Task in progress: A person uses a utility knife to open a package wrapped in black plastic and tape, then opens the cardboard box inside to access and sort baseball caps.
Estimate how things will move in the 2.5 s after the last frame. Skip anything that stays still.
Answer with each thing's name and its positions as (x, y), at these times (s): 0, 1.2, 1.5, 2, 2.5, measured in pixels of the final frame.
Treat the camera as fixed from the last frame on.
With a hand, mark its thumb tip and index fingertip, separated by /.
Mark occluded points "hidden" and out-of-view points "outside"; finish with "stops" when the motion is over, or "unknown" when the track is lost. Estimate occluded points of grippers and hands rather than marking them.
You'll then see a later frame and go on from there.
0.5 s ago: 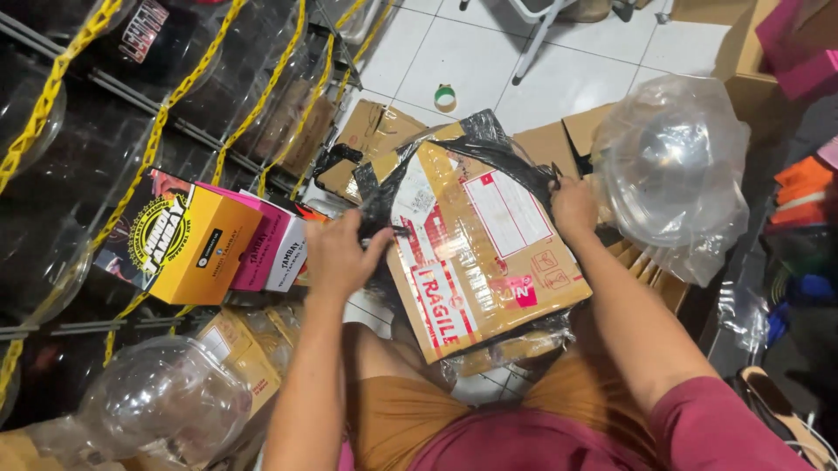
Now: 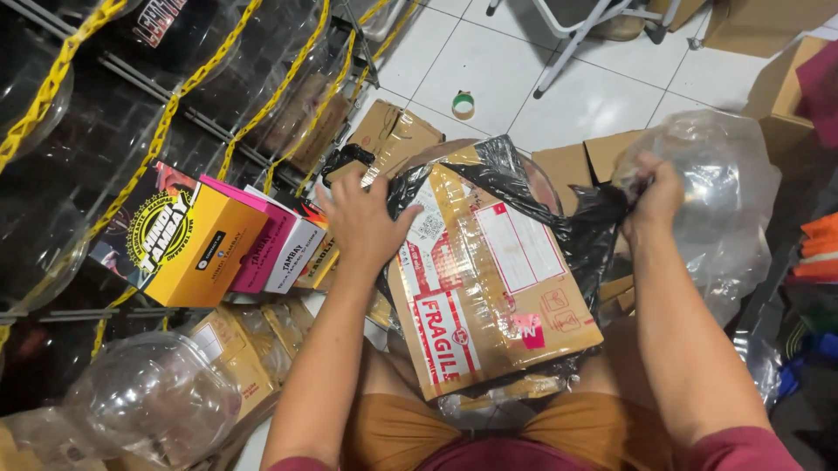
black plastic wrap: (543, 209) (539, 220) (520, 203) (520, 202) (538, 195)
cardboard box with fragile tape: (490, 277) (478, 275) (479, 273) (475, 276) (470, 271)
left hand: (420, 203)/(381, 184) (377, 190)/(379, 182) (382, 187)/(379, 178) (365, 186)/(367, 183) (376, 187)/(381, 177)
right hand: (627, 162)/(633, 173) (479, 147)/(485, 141) (466, 181)/(482, 156) (504, 153)/(496, 141) (515, 157)/(498, 149)

